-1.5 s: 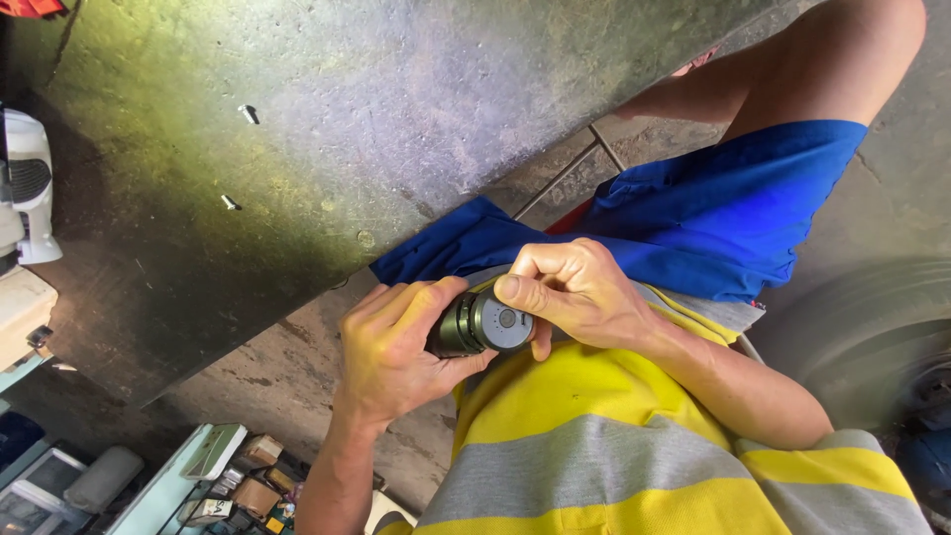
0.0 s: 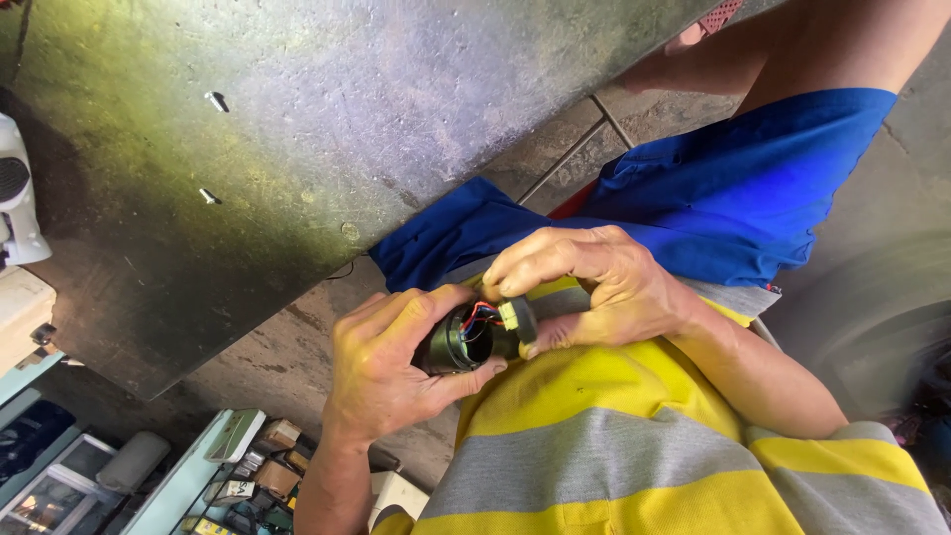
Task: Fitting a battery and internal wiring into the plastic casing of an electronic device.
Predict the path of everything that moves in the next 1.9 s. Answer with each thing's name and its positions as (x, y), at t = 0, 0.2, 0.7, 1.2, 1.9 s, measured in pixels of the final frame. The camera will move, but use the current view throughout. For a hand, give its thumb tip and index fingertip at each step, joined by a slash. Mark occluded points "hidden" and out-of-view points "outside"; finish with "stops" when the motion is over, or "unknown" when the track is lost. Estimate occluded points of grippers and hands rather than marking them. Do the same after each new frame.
black plastic device casing: (455, 340) (450, 324) (466, 334) (468, 334) (460, 318)
round end cap with circuit board: (519, 321) (501, 308) (518, 293) (518, 294) (493, 305)
left hand: (505, 358)/(471, 299) (494, 346)/(464, 284) (509, 365)/(472, 286) (509, 363)/(474, 288) (493, 337)/(462, 281)
right hand: (523, 352)/(505, 292) (519, 353)/(486, 275) (550, 328)/(489, 269) (553, 325)/(493, 269) (509, 339)/(484, 277)

